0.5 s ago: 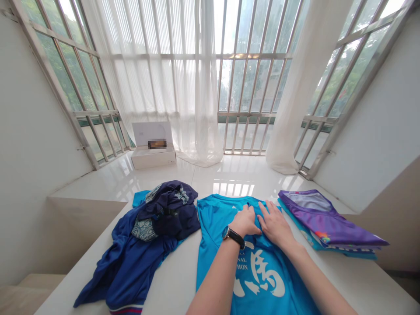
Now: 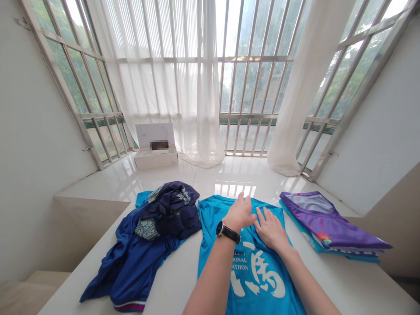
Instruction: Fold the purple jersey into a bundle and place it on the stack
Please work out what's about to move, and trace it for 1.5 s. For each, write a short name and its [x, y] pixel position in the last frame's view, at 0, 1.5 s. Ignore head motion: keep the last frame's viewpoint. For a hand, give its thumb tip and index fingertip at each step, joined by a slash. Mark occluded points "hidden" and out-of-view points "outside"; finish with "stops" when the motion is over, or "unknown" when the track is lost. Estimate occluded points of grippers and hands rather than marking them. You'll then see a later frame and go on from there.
turquoise T-shirt with white print: [251, 260] [263, 265]
left hand: [254, 217]/[251, 198] [217, 204]/[220, 201]
right hand: [254, 220]/[259, 210] [240, 212]/[238, 208]

